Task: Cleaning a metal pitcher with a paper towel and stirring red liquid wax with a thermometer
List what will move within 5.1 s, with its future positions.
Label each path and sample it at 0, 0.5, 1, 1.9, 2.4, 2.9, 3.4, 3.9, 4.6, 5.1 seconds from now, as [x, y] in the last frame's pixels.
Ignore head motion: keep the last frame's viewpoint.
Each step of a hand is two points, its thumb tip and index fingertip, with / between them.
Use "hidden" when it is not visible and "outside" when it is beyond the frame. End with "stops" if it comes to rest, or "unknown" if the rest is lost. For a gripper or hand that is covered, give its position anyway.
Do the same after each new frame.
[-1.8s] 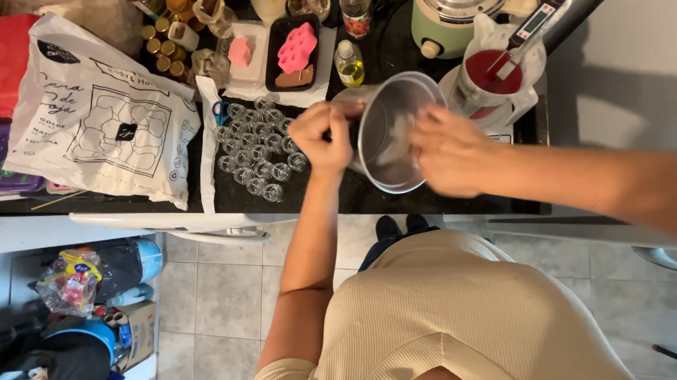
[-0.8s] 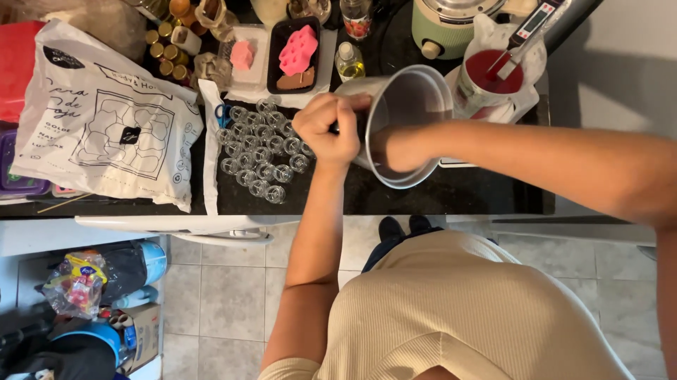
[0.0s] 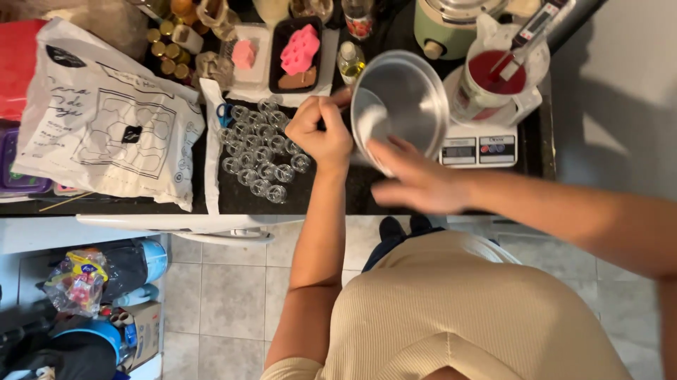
metal pitcher with black handle: [396, 111] [385, 151] [404, 106] [404, 110] [399, 108] [402, 100] [389, 90] [385, 83] [394, 103] [374, 118]
red-stained paper towel: [381, 160] [395, 129] [386, 108] hidden hidden hidden [353, 110] [345, 121] [380, 131] [395, 136]
left hand: [326, 94]/[350, 105] [360, 68]/[363, 93] [348, 31]/[372, 55] [314, 81]/[337, 93] [298, 84]/[327, 91] [326, 87]/[353, 96] [303, 98]/[332, 98] [298, 96]/[321, 96] [356, 30]/[371, 63] [299, 80]/[325, 93]
right hand: [382, 194]/[362, 140] [434, 148]/[381, 117] [424, 149]/[414, 132] [365, 129]/[380, 135] [389, 135]/[399, 140] [369, 119]/[353, 98] [375, 134]/[343, 101] [341, 149]/[337, 96] [346, 120]/[357, 117] [432, 177]/[379, 167]

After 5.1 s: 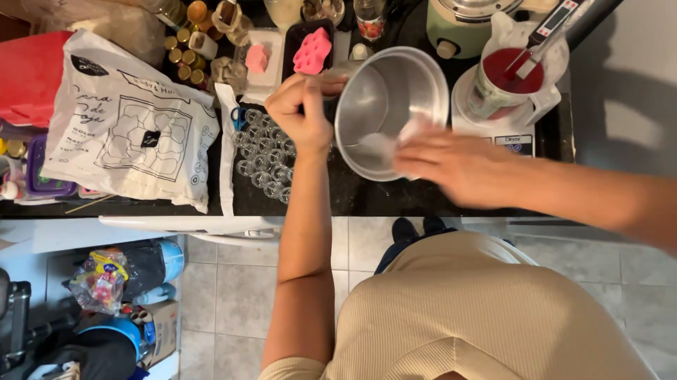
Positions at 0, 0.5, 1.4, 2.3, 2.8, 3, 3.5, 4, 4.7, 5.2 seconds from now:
metal pitcher with black handle: [389, 113] [358, 157] [414, 126] [406, 156] stops
red-stained paper towel: [410, 132] [573, 61] [548, 74] [416, 119] [410, 154] stops
white paper towel sheet: hidden hidden hidden hidden hidden hidden hidden hidden outside [99, 272]
left hand: [314, 77]/[340, 90] [264, 113]/[272, 122] [356, 135]/[369, 136] [343, 171]/[351, 171] [232, 260]/[237, 253] [157, 319]/[164, 314] outside unknown
right hand: [447, 174]/[393, 163] [607, 99]/[604, 55] [557, 112]/[552, 68] [440, 119]/[430, 102] [400, 149]/[393, 128] [373, 177]/[353, 159] [83, 328]/[63, 313] outside outside [99, 260]/[109, 257]

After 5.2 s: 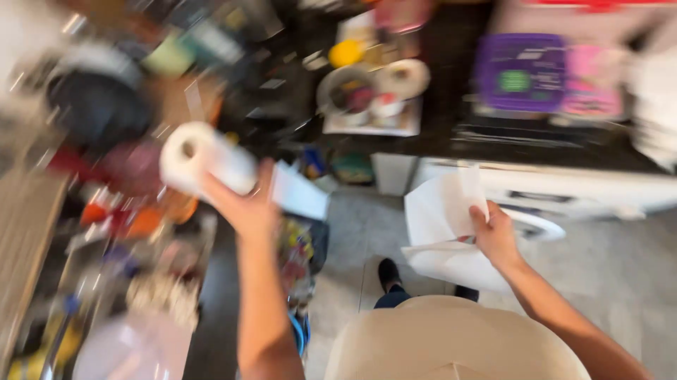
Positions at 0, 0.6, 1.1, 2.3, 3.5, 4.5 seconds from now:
white paper towel sheet: [450, 227] outside outside outside outside outside
left hand: [285, 173]/[227, 171] outside outside outside outside outside
right hand: [468, 210]/[468, 209] outside outside outside outside outside

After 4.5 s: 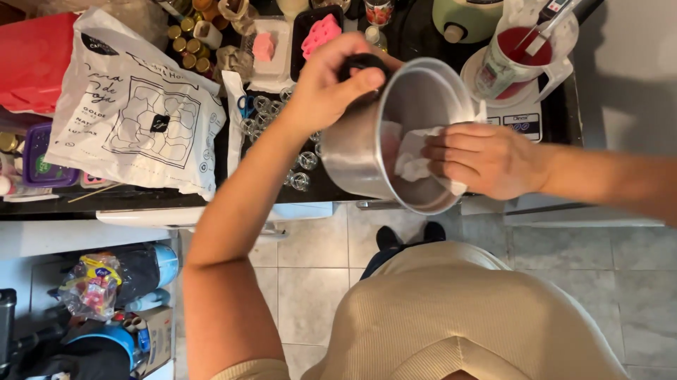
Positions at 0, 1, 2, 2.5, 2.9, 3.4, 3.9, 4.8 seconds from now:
metal pitcher with black handle: [402, 135] [415, 108] [406, 101] [416, 103] [412, 112] [409, 114] [437, 124] [431, 111]
red-stained paper towel: hidden [413, 107] [418, 83] [421, 92] [422, 99] [419, 122] hidden hidden
white paper towel sheet: [425, 156] [385, 132] [384, 111] [390, 119] [435, 127] [531, 79] [440, 143] [417, 125]
left hand: [384, 79]/[369, 77] [341, 103]/[362, 96] [343, 94]/[362, 90] [370, 84]/[384, 85] [356, 87]/[371, 88] [351, 72]/[367, 79] [392, 69]/[402, 86] [390, 73]/[402, 77]
right hand: [435, 176]/[433, 169] [380, 168]/[373, 150] [371, 134]/[377, 139] [397, 137]/[406, 142] [413, 173]/[391, 146] [471, 137]/[444, 136] [421, 126]/[425, 114] [411, 126]/[402, 108]

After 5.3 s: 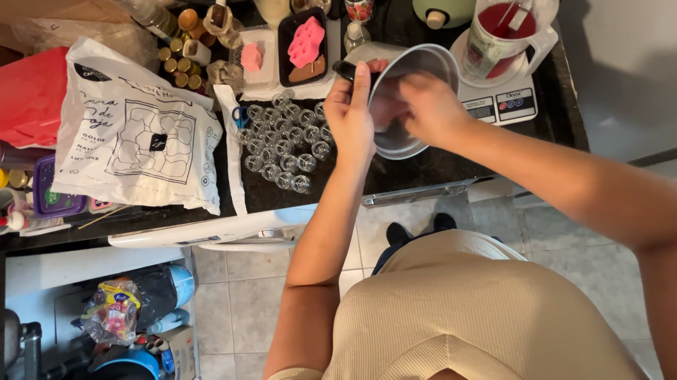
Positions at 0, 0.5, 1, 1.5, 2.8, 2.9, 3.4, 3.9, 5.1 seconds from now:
metal pitcher with black handle: [408, 99] [406, 101] [369, 121] [406, 97] [390, 66] [395, 58] [390, 70] [399, 53] [394, 57]
white paper towel sheet: [389, 108] [400, 104] [388, 141] hidden [350, 75] [343, 83] [409, 82] hidden hidden
left hand: [362, 67]/[376, 67] [362, 66]/[378, 68] [330, 74]/[347, 93] [365, 62]/[376, 65] [315, 65]/[332, 73] [314, 61]/[331, 76] [315, 48]/[335, 51] [335, 2]/[356, 21] [337, 44]/[353, 39]
right hand: [404, 117]/[401, 93] [407, 104]/[409, 79] [416, 139]/[388, 139] [378, 98]/[369, 70] [364, 69]/[366, 53] [348, 89]/[340, 78] [424, 121]/[401, 112] [412, 82]/[396, 58] [349, 93]/[350, 103]

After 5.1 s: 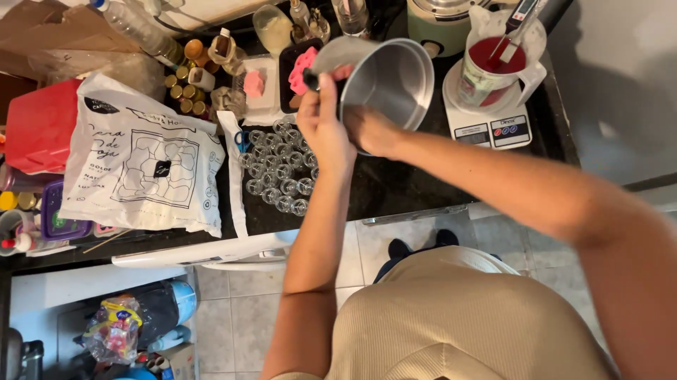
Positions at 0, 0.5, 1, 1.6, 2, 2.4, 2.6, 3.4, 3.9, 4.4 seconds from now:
metal pitcher with black handle: [379, 91] [371, 91] [401, 98] [406, 106] [394, 96] [400, 113] [402, 116] [400, 117] [400, 117] hidden
white paper towel sheet: hidden [407, 97] hidden hidden hidden [480, 100] [509, 98] [490, 95] [289, 242] [151, 370]
left hand: [324, 79]/[340, 74] [305, 88]/[319, 86] [339, 90]/[354, 89] [349, 83]/[365, 89] [341, 88]/[357, 86] [344, 102]/[356, 115] [348, 111]/[359, 111] [360, 138]/[365, 138] [298, 275]/[266, 269] [165, 379]/outside
right hand: [341, 120]/[342, 128] [417, 88]/[404, 89] [367, 108]/[374, 111] [372, 86]/[370, 91] [364, 128]/[369, 119] [490, 102]/[481, 91] [514, 109]/[515, 88] [495, 92]/[490, 77] [305, 240]/[296, 227] [186, 360]/[174, 341]

